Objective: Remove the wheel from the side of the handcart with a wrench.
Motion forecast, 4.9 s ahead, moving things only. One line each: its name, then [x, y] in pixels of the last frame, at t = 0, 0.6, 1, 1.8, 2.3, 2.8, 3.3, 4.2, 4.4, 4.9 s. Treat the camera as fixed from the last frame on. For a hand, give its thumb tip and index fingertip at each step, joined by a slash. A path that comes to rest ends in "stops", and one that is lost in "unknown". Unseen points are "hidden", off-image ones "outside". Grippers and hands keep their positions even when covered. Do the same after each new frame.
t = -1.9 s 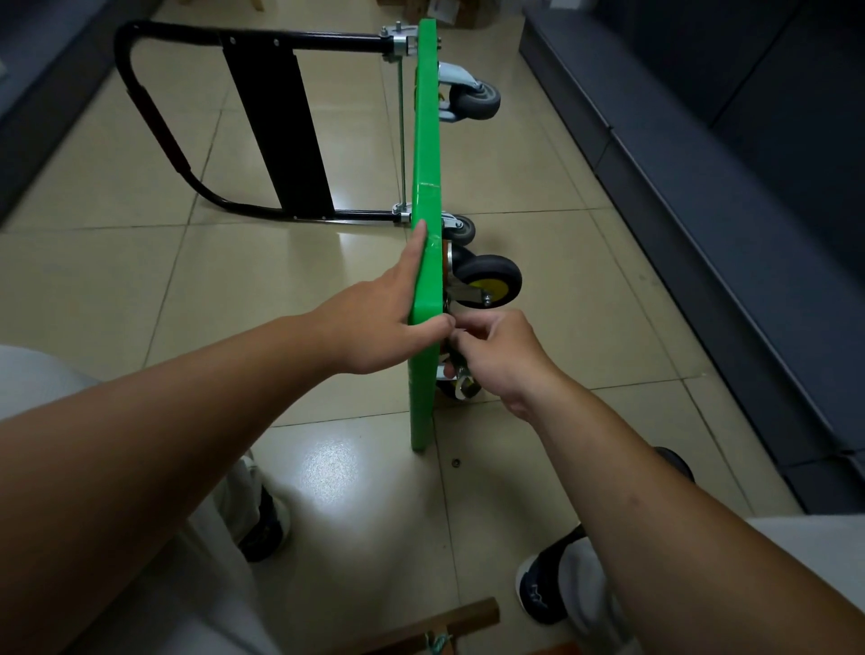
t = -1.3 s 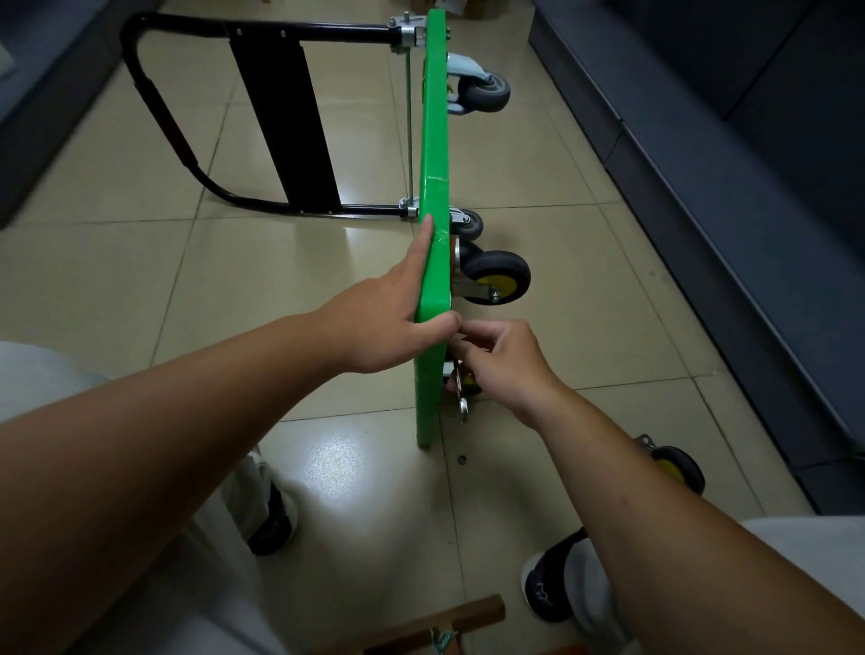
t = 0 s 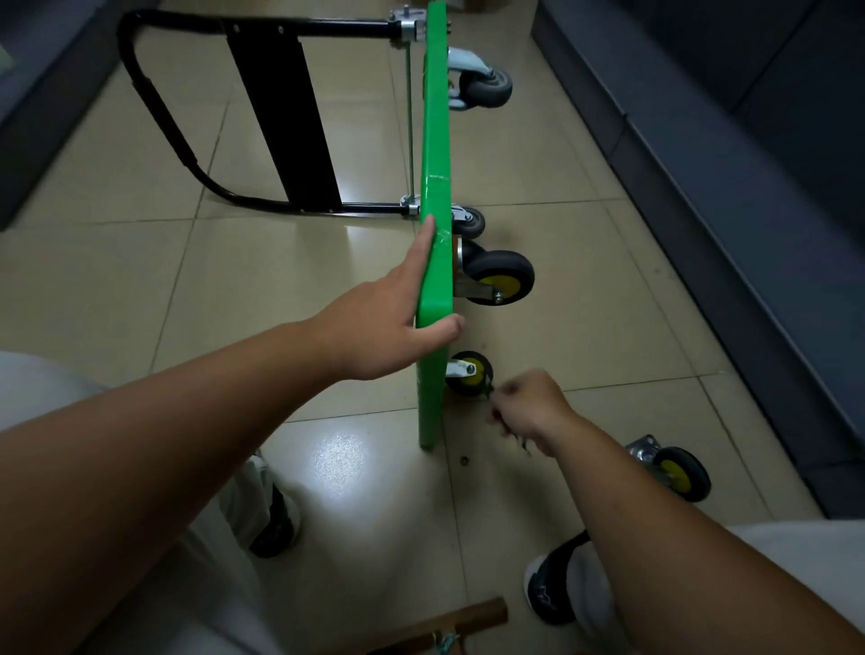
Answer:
silver open-ended wrench: [508, 419] [471, 346] [459, 372] [481, 378] [489, 354] [460, 369] [456, 357] [526, 428] [494, 355] [466, 359]
right hand: [500, 401]/[493, 414] [459, 320]/[443, 325] [449, 349]/[438, 329] [478, 381]/[469, 373] [484, 338]/[469, 346] [451, 333]/[435, 333] [453, 345]/[442, 327] [517, 420]/[519, 440] [480, 337]/[471, 340] [455, 326]/[439, 326]

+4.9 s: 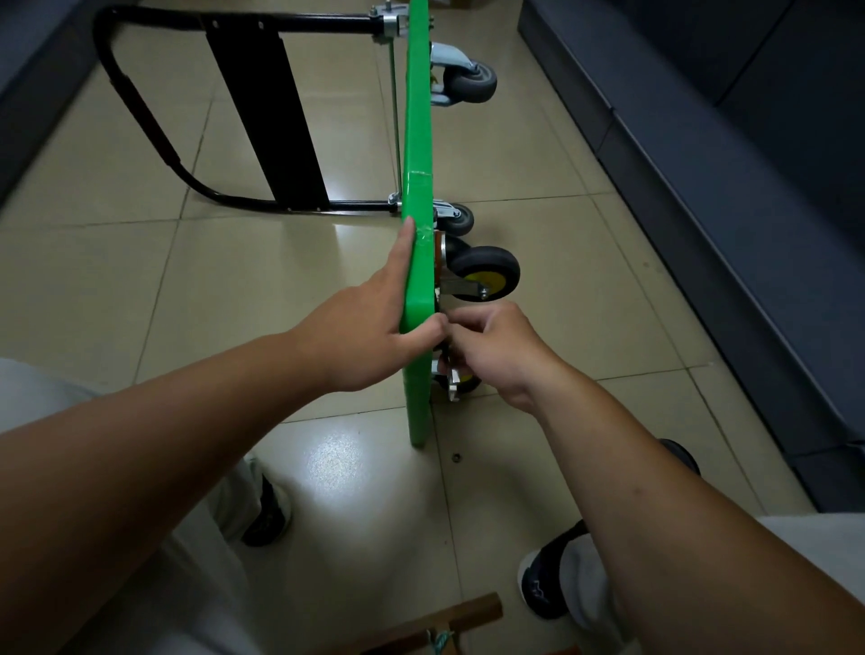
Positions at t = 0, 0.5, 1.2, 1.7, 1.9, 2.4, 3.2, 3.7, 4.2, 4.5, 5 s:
silver open-ended wrench: [450, 357] [447, 370] [441, 355] [500, 442] [499, 460] [494, 480] [481, 457] stops
left hand: [447, 318]/[411, 210] [442, 315]/[413, 214] [442, 314]/[409, 213] [461, 330]/[412, 210] [454, 333]/[410, 214] [448, 329]/[408, 219] [443, 339]/[410, 210] stops
right hand: [441, 323]/[424, 324] [443, 353]/[441, 327] [436, 349]/[433, 322] [487, 437]/[503, 429] [497, 462]/[505, 455] [492, 484]/[495, 484] [440, 314]/[441, 316] [435, 286]/[430, 298] [434, 302]/[431, 294] [437, 285]/[432, 295] [438, 297]/[433, 303]

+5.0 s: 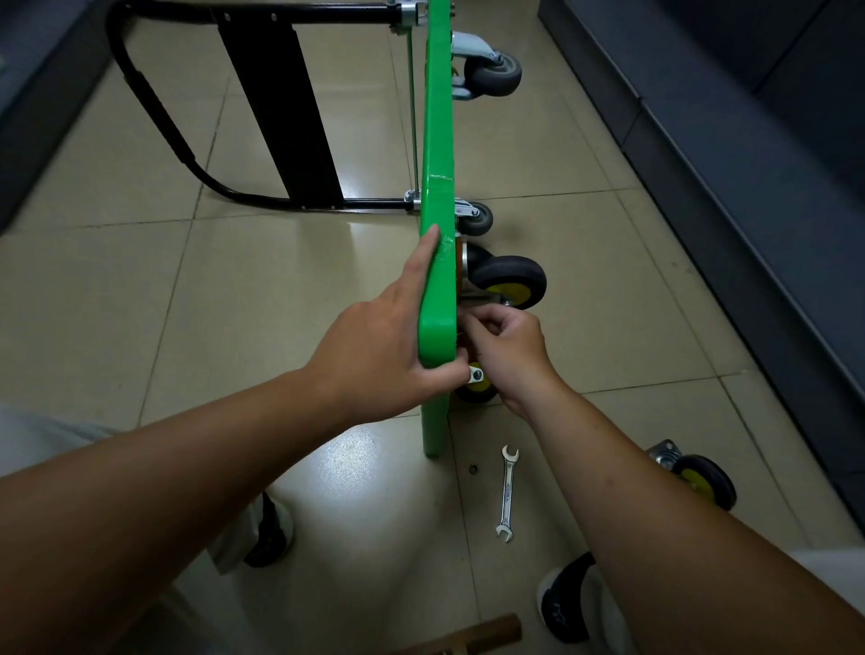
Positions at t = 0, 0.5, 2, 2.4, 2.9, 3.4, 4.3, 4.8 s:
green platform handcart: [438, 209] [438, 210] [440, 211] [439, 211] [439, 212] [439, 212] [423, 205] [404, 204]
small metal nut: hidden hidden hidden hidden hidden hidden [478, 408] [474, 439]
left hand: [466, 356]/[431, 220] [465, 356]/[430, 220] [467, 355]/[430, 220] [468, 356]/[431, 219] [466, 355]/[431, 220] [467, 356]/[430, 219] [434, 351]/[408, 217] [394, 334]/[376, 219]
right hand: [459, 311]/[453, 316] [456, 300]/[452, 307] [454, 303]/[454, 310] [452, 304]/[449, 322] [455, 299]/[450, 311] [458, 314]/[455, 316] [480, 422]/[481, 411] [480, 466]/[480, 457]

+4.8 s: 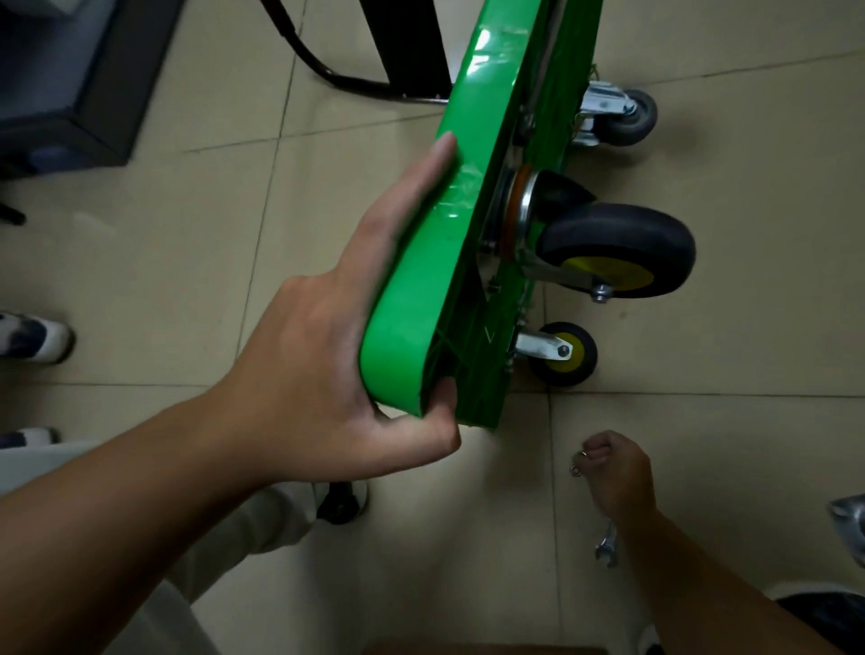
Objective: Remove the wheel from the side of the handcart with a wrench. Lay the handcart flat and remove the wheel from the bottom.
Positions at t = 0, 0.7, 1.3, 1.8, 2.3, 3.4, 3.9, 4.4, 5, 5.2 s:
green platform handcart: [497, 122] [507, 114] [533, 46] outside [497, 19] [610, 142] [646, 152] [647, 159] [691, 183] [657, 179]
silver open-ended wrench: [612, 531] [621, 512] [759, 244] outside outside outside hidden outside hidden [558, 248]
left hand: [459, 387]/[442, 157] [469, 389]/[445, 147] [538, 334]/[472, 107] [469, 216]/[407, 34] [407, 236]/[383, 75] [280, 140]/[330, 50] [304, 138]/[370, 40] [307, 120]/[366, 20] [339, 111]/[351, 16] [370, 141]/[389, 38]
right hand: [584, 468]/[586, 459] [610, 503]/[632, 506] [718, 243]/[719, 242] [584, 64]/outside [522, 45]/outside [623, 130]/outside [694, 96]/[741, 13] [683, 85]/outside [660, 400]/[652, 370] [599, 238]/[600, 275]

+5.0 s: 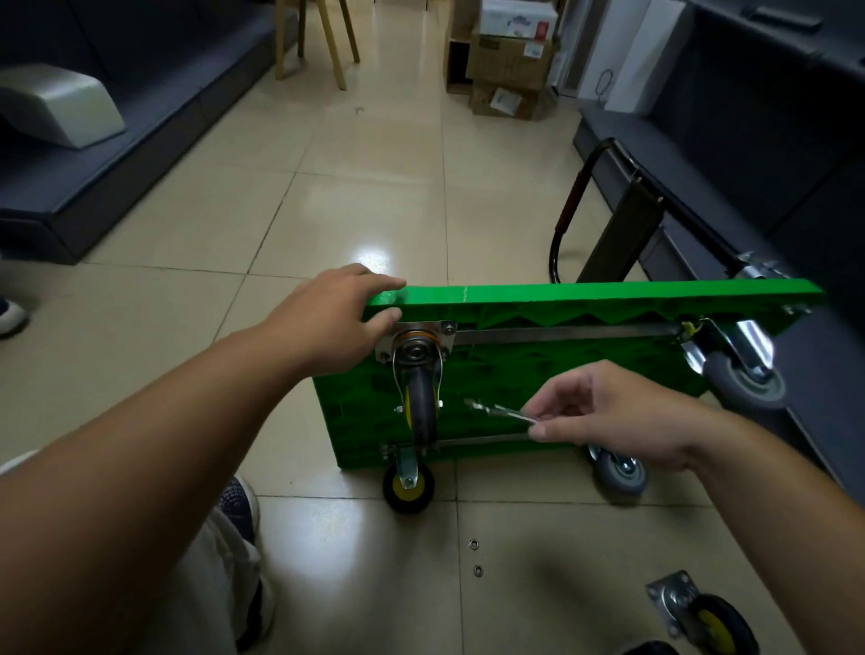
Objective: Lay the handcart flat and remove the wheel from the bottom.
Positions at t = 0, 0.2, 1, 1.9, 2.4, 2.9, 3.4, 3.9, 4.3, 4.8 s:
green platform handcart: [534, 354] [523, 351] [510, 344] stops
silver open-ended wrench: [534, 420] [510, 368] [487, 369] [469, 374] [487, 365] [503, 331] [484, 379] [467, 376] [459, 377] [476, 369]
right hand: [528, 432]/[525, 424] [502, 371]/[503, 386] [476, 361]/[472, 377] [462, 363]/[465, 391] [470, 356]/[480, 377] [487, 330]/[520, 339] [485, 381]/[485, 384] [463, 374]/[463, 375] [454, 367]/[455, 370] [472, 360]/[479, 373]

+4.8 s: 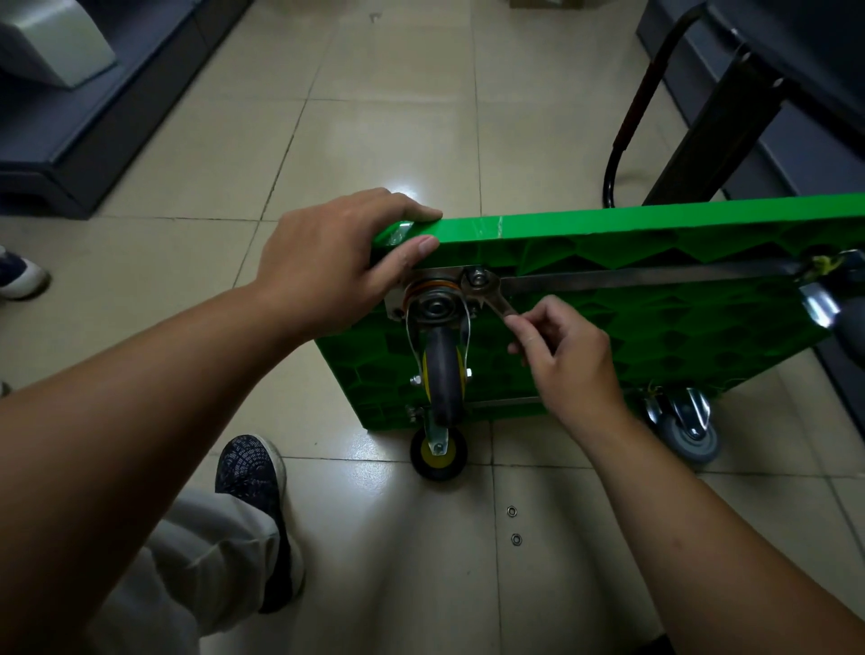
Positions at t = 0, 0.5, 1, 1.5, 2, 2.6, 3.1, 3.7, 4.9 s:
silver open-ended wrench: [518, 331] [561, 281] [555, 346] [507, 340] [501, 334] [562, 266] [574, 339] [491, 337] [597, 284]
left hand: [426, 233]/[432, 207] [430, 235]/[433, 210] [433, 235]/[433, 212] [430, 236]/[431, 211] [430, 234]/[431, 209] [433, 238]/[433, 213] [414, 262]/[429, 211] [416, 288]/[452, 221] [419, 283]/[448, 220]
right hand: [512, 319]/[521, 336] [539, 275]/[576, 268] [553, 343]/[552, 345] [507, 335]/[509, 336] [498, 319]/[498, 328] [548, 263]/[584, 270] [574, 338]/[571, 348] [491, 327]/[494, 334] [578, 276]/[597, 282]

